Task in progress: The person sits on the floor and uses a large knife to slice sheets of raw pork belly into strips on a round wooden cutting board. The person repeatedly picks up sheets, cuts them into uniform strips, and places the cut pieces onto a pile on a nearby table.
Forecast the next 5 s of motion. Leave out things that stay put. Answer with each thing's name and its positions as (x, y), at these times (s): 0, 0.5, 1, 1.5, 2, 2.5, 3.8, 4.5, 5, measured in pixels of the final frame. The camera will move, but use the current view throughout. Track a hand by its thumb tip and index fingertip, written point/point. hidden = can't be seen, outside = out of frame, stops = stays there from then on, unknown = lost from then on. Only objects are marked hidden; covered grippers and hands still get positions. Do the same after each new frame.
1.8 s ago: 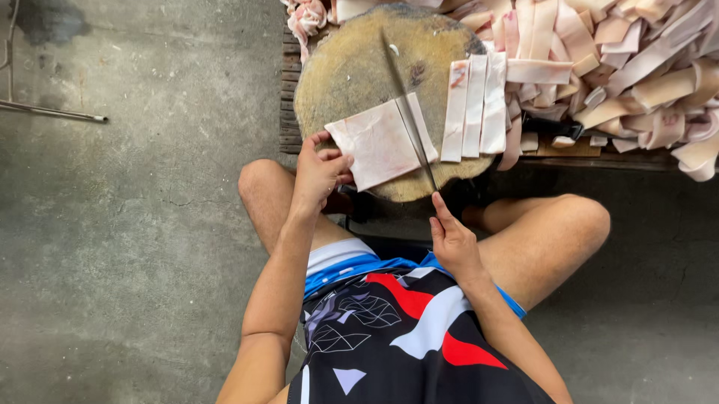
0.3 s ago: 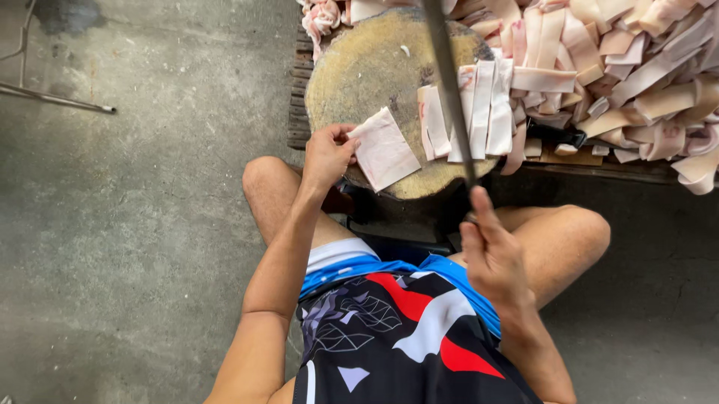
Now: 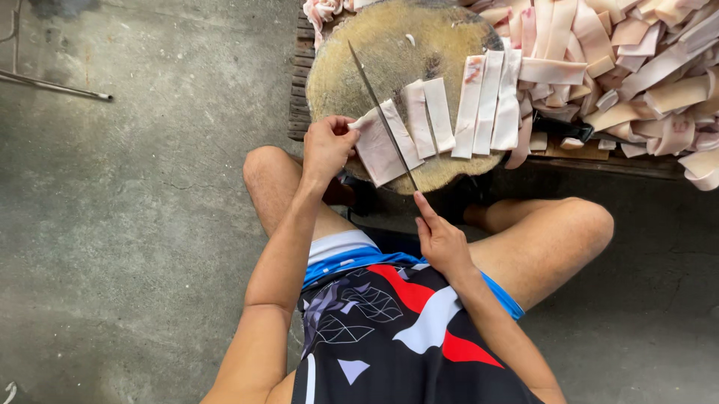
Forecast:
large knife: (385, 121) (423, 97) (500, 106) (629, 126) (561, 135) (539, 129) (602, 58) (613, 64) (566, 138)
small pork skin piece: (380, 146) (381, 140) (413, 125) (414, 149) hidden hidden hidden hidden hidden
bunch of pork strips: (477, 105) (477, 105) (477, 105) (502, 131) (511, 128) (518, 115) hidden hidden hidden
left hand: (355, 131)/(354, 123) (325, 132)/(326, 123) (419, 129)/(429, 102) (489, 124)/(510, 111) (420, 172)/(471, 116) (447, 120)/(451, 115) outside outside outside
right hand: (419, 223)/(420, 194) (439, 242)/(452, 219) (486, 226)/(512, 187) (553, 245)/(590, 214) (530, 235)/(551, 202) (514, 227)/(532, 196) (568, 157)/(588, 128) (583, 153)/(599, 124) (552, 214)/(548, 191)

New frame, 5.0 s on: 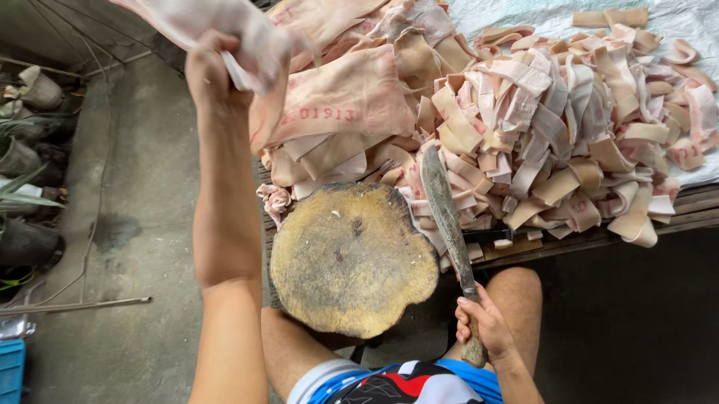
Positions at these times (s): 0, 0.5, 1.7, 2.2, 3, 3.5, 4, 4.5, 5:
large knife: (448, 230) (475, 243) (401, 205) (362, 233) (402, 239) (342, 236) (378, 232) (344, 238) (320, 240)
long pork skin sheet: (230, 34) hidden (364, 252) (350, 255) (354, 250) (345, 250) (329, 263) (315, 269) (316, 266)
right hand: (460, 299)/(457, 276) (482, 320)/(480, 307) (420, 259)/(423, 262) (395, 306)/(399, 275) (421, 318)/(416, 298) (381, 321)/(377, 292) (390, 357)/(389, 326) (385, 311)/(382, 284) (364, 322)/(362, 292)

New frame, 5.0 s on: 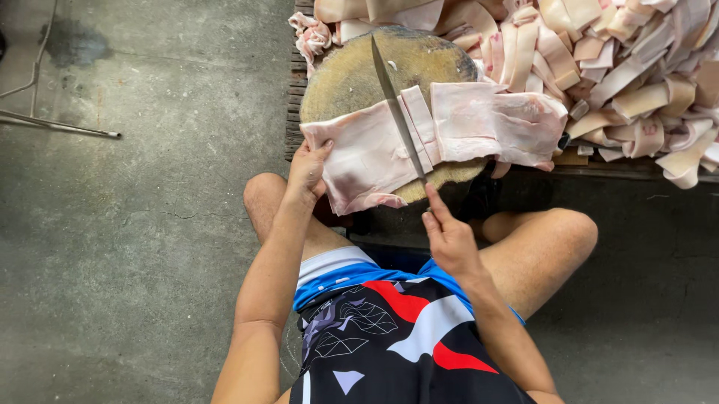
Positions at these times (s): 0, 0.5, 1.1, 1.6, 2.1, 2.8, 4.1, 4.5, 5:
large knife: (400, 118) (399, 125) (386, 124) (449, 117) (399, 152) (425, 127) (413, 115) (412, 127) (389, 125)
long pork skin sheet: (365, 154) (361, 154) (365, 154) (369, 155) (357, 164) (368, 136) (371, 155) (368, 158) (368, 162)
left hand: (332, 144)/(330, 133) (332, 143)/(330, 132) (342, 140)/(342, 131) (340, 139)/(340, 130) (330, 149)/(325, 138) (339, 157)/(331, 146) (332, 168)/(328, 152) stops
right hand: (427, 218)/(432, 186) (430, 224)/(431, 198) (414, 218)/(418, 188) (430, 227)/(437, 201) (429, 244)/(431, 214) (442, 217)/(467, 176) (441, 229)/(452, 203) (436, 225)/(443, 192) (426, 230)/(431, 195)

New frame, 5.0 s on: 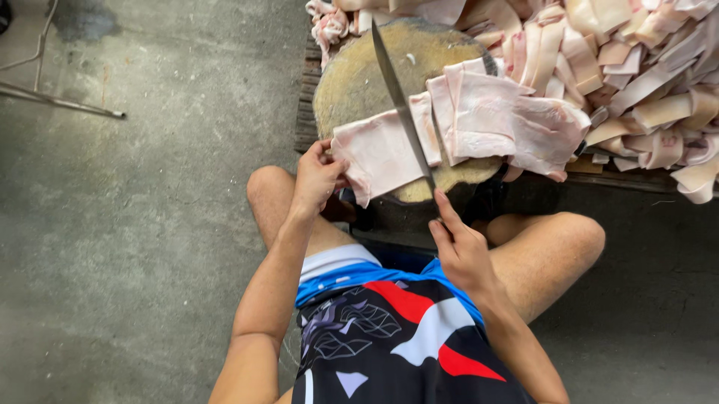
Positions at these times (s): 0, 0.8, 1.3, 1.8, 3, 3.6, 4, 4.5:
large knife: (406, 116) (432, 115) (446, 99) (411, 116) (426, 101) (515, 101) (600, 131) (557, 144)
long pork skin sheet: (379, 153) (378, 151) (371, 153) (368, 149) (369, 138) (457, 124) (509, 143) (509, 143)
half sheet of pork skin: (519, 121) (519, 121) (519, 121) (519, 121) (519, 121) (519, 121) (542, 133) (476, 56)
left hand: (347, 157)/(341, 139) (361, 130)/(370, 120) (345, 158)/(336, 149) (349, 136)/(352, 131) (353, 131)/(355, 128) (425, 118)/(415, 95) (510, 117)/(498, 104) (416, 47)/(406, 34)
right hand: (435, 226)/(444, 190) (449, 208)/(460, 176) (466, 247)/(488, 211) (438, 212)/(443, 182) (434, 231)/(448, 205) (492, 222)/(520, 186) (548, 236)/(585, 205) (518, 233)/(555, 201)

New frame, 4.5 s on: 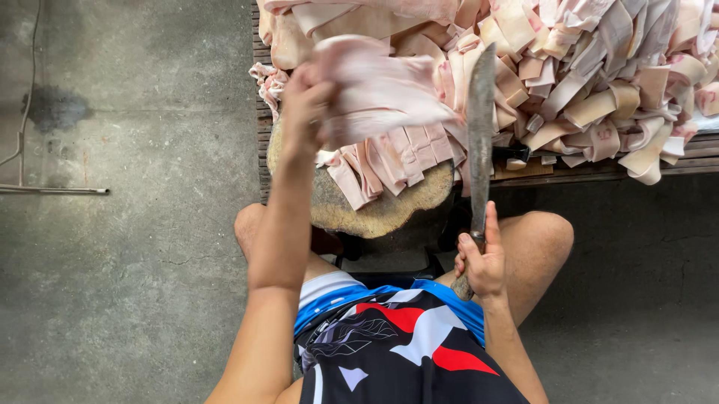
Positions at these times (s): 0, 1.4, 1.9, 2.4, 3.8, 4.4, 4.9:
large knife: (480, 151) (489, 121) (447, 158) (446, 153) (425, 165) (448, 155) (359, 141)
half sheet of pork skin: (382, 92) (336, 105) (336, 105) (336, 105) (321, 112) (346, 160) (332, 184)
bunch of pork strips: (395, 159) (409, 178) (391, 185) (392, 181) hidden hidden hidden
left hand: (334, 92)/(323, 83) (391, 191)/(449, 147) (377, 202)/(398, 165) (376, 173)/(380, 163) (294, 146)/(275, 146) (312, 174)/(310, 152) (276, 183)/(272, 168)
right hand: (463, 238)/(491, 202) (468, 223)/(488, 188) (458, 235)/(468, 198) (451, 231)/(460, 195) (433, 241)/(444, 203) (457, 224)/(464, 196) (398, 233)/(399, 202)

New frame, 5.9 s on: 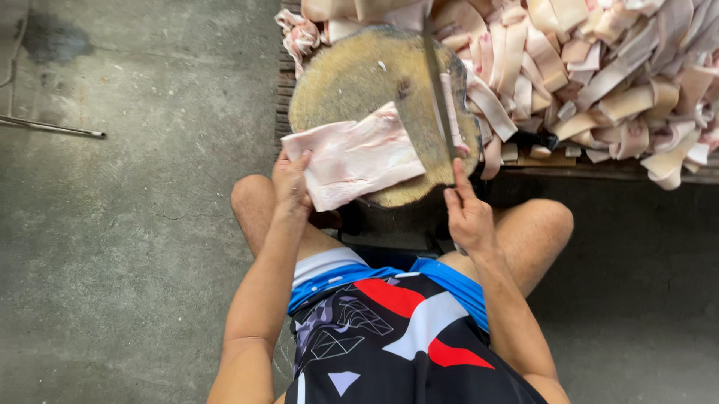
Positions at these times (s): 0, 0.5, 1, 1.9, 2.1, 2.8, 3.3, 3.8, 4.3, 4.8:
large knife: (442, 101) (400, 109) (410, 127) (587, 130) (385, 123) (420, 123) (418, 115) (385, 116) (385, 123) (400, 123)
half sheet of pork skin: (354, 157) (364, 149) (365, 157) (362, 155) (356, 153) (360, 150) (378, 148) (371, 142) (367, 147) (374, 154)
left hand: (309, 150)/(305, 136) (320, 143)/(318, 124) (323, 144)/(320, 130) (325, 149)/(323, 131) (324, 148)/(321, 129) (356, 131)/(331, 110) (351, 152)/(345, 139) (336, 142)/(330, 133) (331, 143)/(328, 137) (369, 132)/(348, 113)
right hand: (447, 193)/(456, 162) (426, 212)/(434, 178) (431, 215)/(438, 185) (475, 261)/(513, 252) (412, 217)/(413, 190) (437, 202)/(447, 169) (437, 204)/(446, 171) (419, 206)/(423, 173) (424, 212)/(427, 183) (426, 216)/(432, 184)

